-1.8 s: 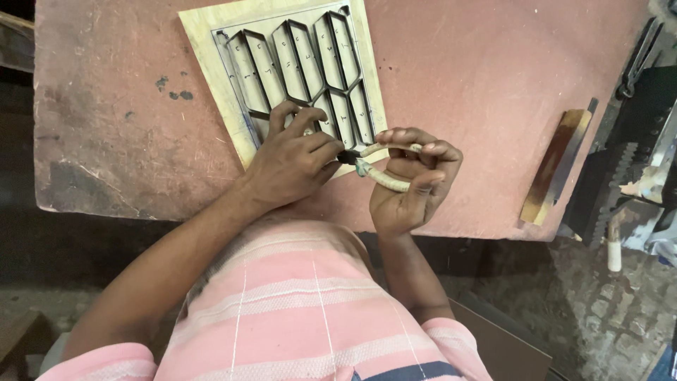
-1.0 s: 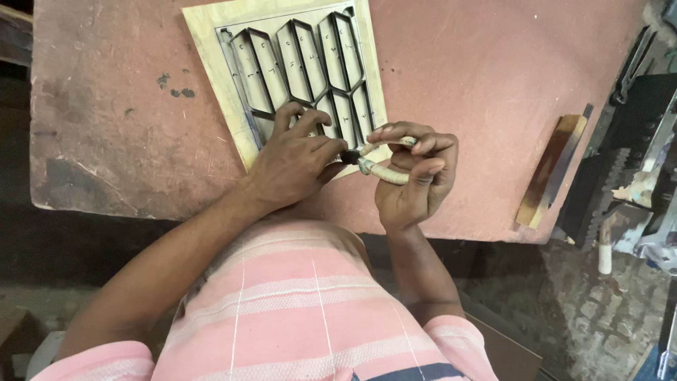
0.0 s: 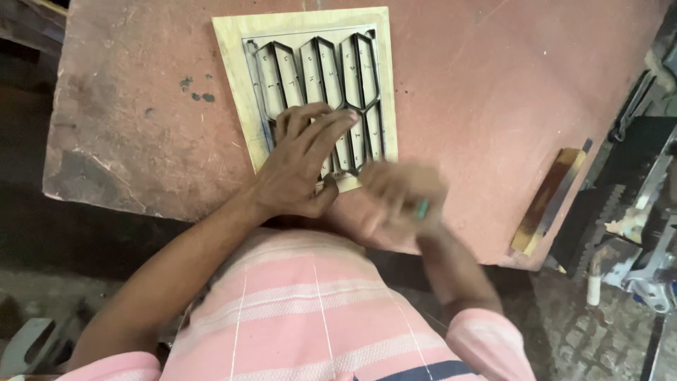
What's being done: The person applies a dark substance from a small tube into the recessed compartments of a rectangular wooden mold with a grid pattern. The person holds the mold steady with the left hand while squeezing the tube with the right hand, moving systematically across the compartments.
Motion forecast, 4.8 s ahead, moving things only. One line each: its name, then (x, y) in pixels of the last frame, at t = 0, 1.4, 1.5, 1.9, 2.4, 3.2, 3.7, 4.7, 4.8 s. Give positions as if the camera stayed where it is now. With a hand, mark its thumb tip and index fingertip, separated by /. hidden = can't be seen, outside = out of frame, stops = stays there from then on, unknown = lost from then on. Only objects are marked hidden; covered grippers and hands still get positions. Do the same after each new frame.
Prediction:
wooden die board with metal grid: (314, 106) (311, 90) (311, 89) (309, 95) (308, 96) (306, 96) (308, 96) (298, 109) (286, 104)
pliers with cream taped handles: (391, 196) (388, 163) (386, 161) (380, 183) (419, 140) (405, 160) (379, 191) (399, 176) (394, 181)
left hand: (328, 177)/(353, 113) (350, 172)/(347, 154) (350, 171)/(345, 153) (337, 179)/(355, 141) (340, 172)/(362, 127) (350, 163)/(355, 143) (345, 159)/(355, 143) (255, 147)/(225, 79) (245, 143)/(231, 85)
right hand: (371, 218)/(388, 210) (438, 168)/(416, 141) (436, 164)/(411, 140) (364, 185)/(379, 189) (467, 106)/(466, 90) (463, 177)/(448, 149) (415, 218)/(403, 200) (446, 161)/(446, 147) (441, 177)/(437, 165)

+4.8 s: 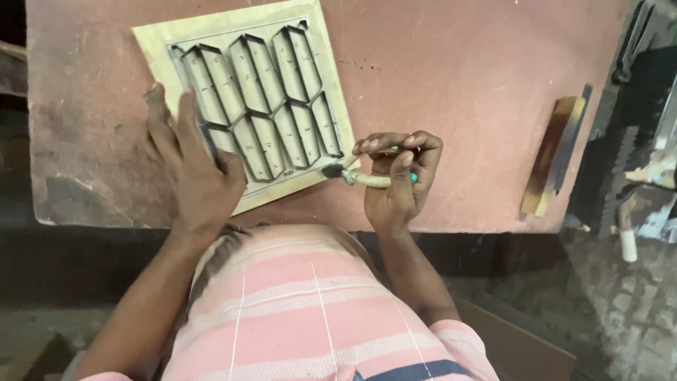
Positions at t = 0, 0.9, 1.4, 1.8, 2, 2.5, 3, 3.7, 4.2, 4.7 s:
wooden die board with metal grid: (254, 110) (258, 113) (254, 114) (254, 114) (258, 115) (258, 116) (271, 118) (252, 122) (253, 123) (248, 118)
pliers with cream taped handles: (366, 169) (372, 157) (365, 153) (362, 151) (363, 152) (359, 146) (370, 173) (371, 165) (372, 170) (362, 160)
left hand: (221, 154)/(194, 99) (332, 172)/(337, 152) (333, 167)/(335, 150) (332, 165)/(334, 150) (334, 165)/(335, 151) (336, 162)/(335, 150) (329, 171)/(308, 113) (331, 181)/(330, 146) (328, 174)/(329, 150) (334, 169)/(331, 155)
right hand: (411, 159)/(408, 147) (420, 178)/(394, 163) (414, 167)/(388, 153) (414, 156)/(389, 132) (412, 157)/(381, 131) (407, 138)/(378, 118) (350, 203)/(378, 194) (420, 175)/(408, 145) (419, 184)/(411, 160) (411, 164)/(392, 150)

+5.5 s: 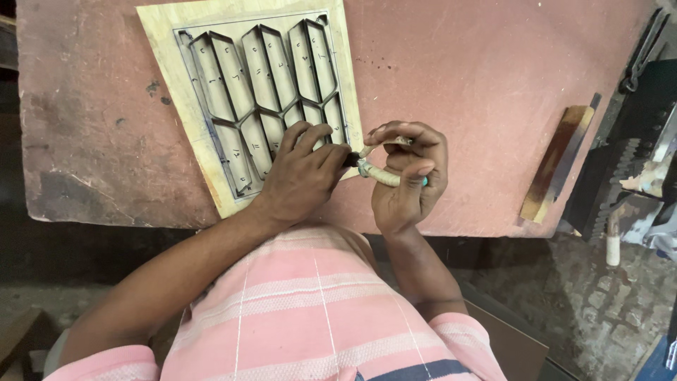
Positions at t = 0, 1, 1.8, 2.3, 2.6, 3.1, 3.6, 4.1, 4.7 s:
pliers with cream taped handles: (381, 164) (380, 194) (393, 174) (399, 170) (388, 170) (381, 166) (379, 166) (377, 187) (396, 156)
left hand: (348, 165)/(344, 150) (334, 185)/(354, 133) (347, 166)/(348, 151) (345, 177)/(350, 156) (350, 171)/(348, 154) (351, 167)/(346, 151) (350, 166)/(347, 153) (333, 183)/(350, 132) (346, 170)/(350, 142)
right hand: (429, 167)/(402, 133) (353, 197)/(380, 185) (448, 196)/(435, 164) (448, 200)/(437, 174) (443, 183)/(418, 160) (430, 175)/(408, 150) (428, 174)/(399, 135) (378, 200)/(389, 190) (459, 158)/(441, 137)

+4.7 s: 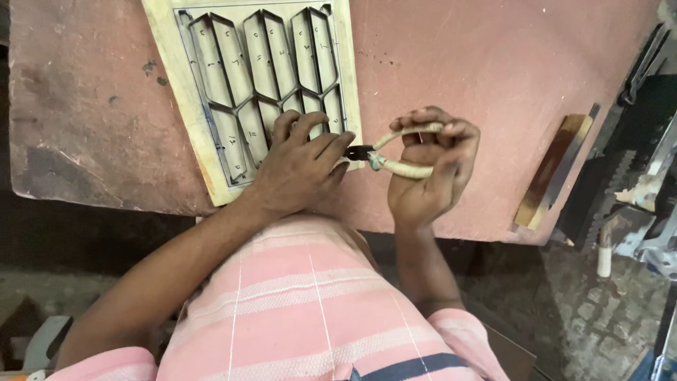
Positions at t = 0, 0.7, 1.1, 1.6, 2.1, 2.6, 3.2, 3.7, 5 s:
wooden die board with metal grid: (262, 96) (267, 96) (268, 94) (269, 92) (270, 96) (261, 90) (274, 98) (272, 102) (311, 86)
pliers with cream taped handles: (398, 150) (389, 175) (361, 195) (415, 160) (390, 170) (402, 153) (393, 171) (394, 179) (395, 164)
left hand: (345, 165)/(351, 137) (352, 163)/(353, 147) (342, 168)/(352, 142) (335, 161)/(351, 134) (335, 157)/(350, 126) (333, 161)/(350, 133) (286, 171)/(293, 144) (269, 163)/(259, 123) (256, 155)/(224, 96)
right hand: (461, 155)/(443, 134) (437, 202)/(427, 173) (383, 236)/(375, 212) (483, 180)/(466, 154) (445, 188)/(427, 166) (464, 190)/(476, 157) (438, 201)/(424, 176) (451, 183)/(442, 163) (477, 162)/(451, 157)

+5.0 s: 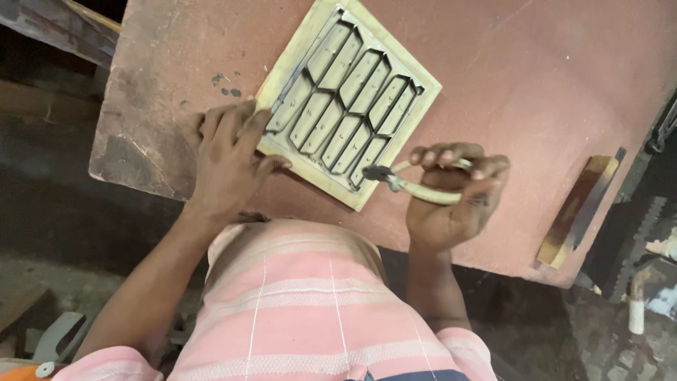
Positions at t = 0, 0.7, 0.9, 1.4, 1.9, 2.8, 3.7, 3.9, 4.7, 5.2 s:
wooden die board with metal grid: (344, 106) (346, 96) (346, 93) (343, 91) (342, 89) (338, 88) (339, 97) (345, 99) stops
pliers with cream taped handles: (418, 180) (378, 169) (375, 163) (375, 160) (369, 158) (359, 160) (382, 136) (384, 163) (374, 176) (364, 188)
left hand: (287, 164)/(266, 108) (336, 172)/(334, 150) (336, 170)/(334, 149) (336, 167)/(335, 148) (331, 167)/(334, 147) (330, 166)/(332, 135) (302, 163)/(251, 93) (320, 176)/(315, 114) (334, 177)/(339, 158) (333, 175)/(340, 158)
right hand: (496, 182)/(471, 177) (431, 201)/(408, 179) (426, 195)/(403, 172) (429, 189)/(404, 170) (422, 183)/(398, 162) (409, 170)/(380, 145) (444, 97)/(426, 93) (446, 163)/(427, 148) (434, 187)/(420, 162) (405, 206)/(389, 191)

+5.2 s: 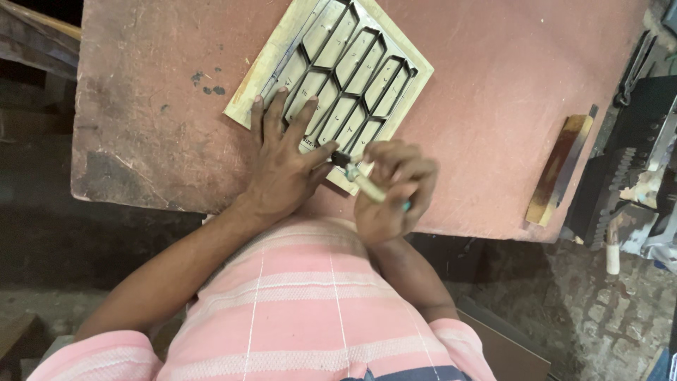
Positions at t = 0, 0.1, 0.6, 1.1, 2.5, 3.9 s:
pliers with cream taped handles: (368, 178) (349, 195) (374, 154) (368, 148) (389, 107) (354, 188)
left hand: (331, 166)/(336, 148) (328, 165)/(336, 147) (334, 164)/(335, 146) (333, 159)/(332, 146) (308, 157)/(262, 89) (318, 170)/(271, 93)
right hand: (411, 192)/(393, 178) (364, 236)/(359, 219) (436, 166)/(412, 146) (424, 155)/(400, 134) (443, 76)/(427, 70) (356, 230)/(361, 218)

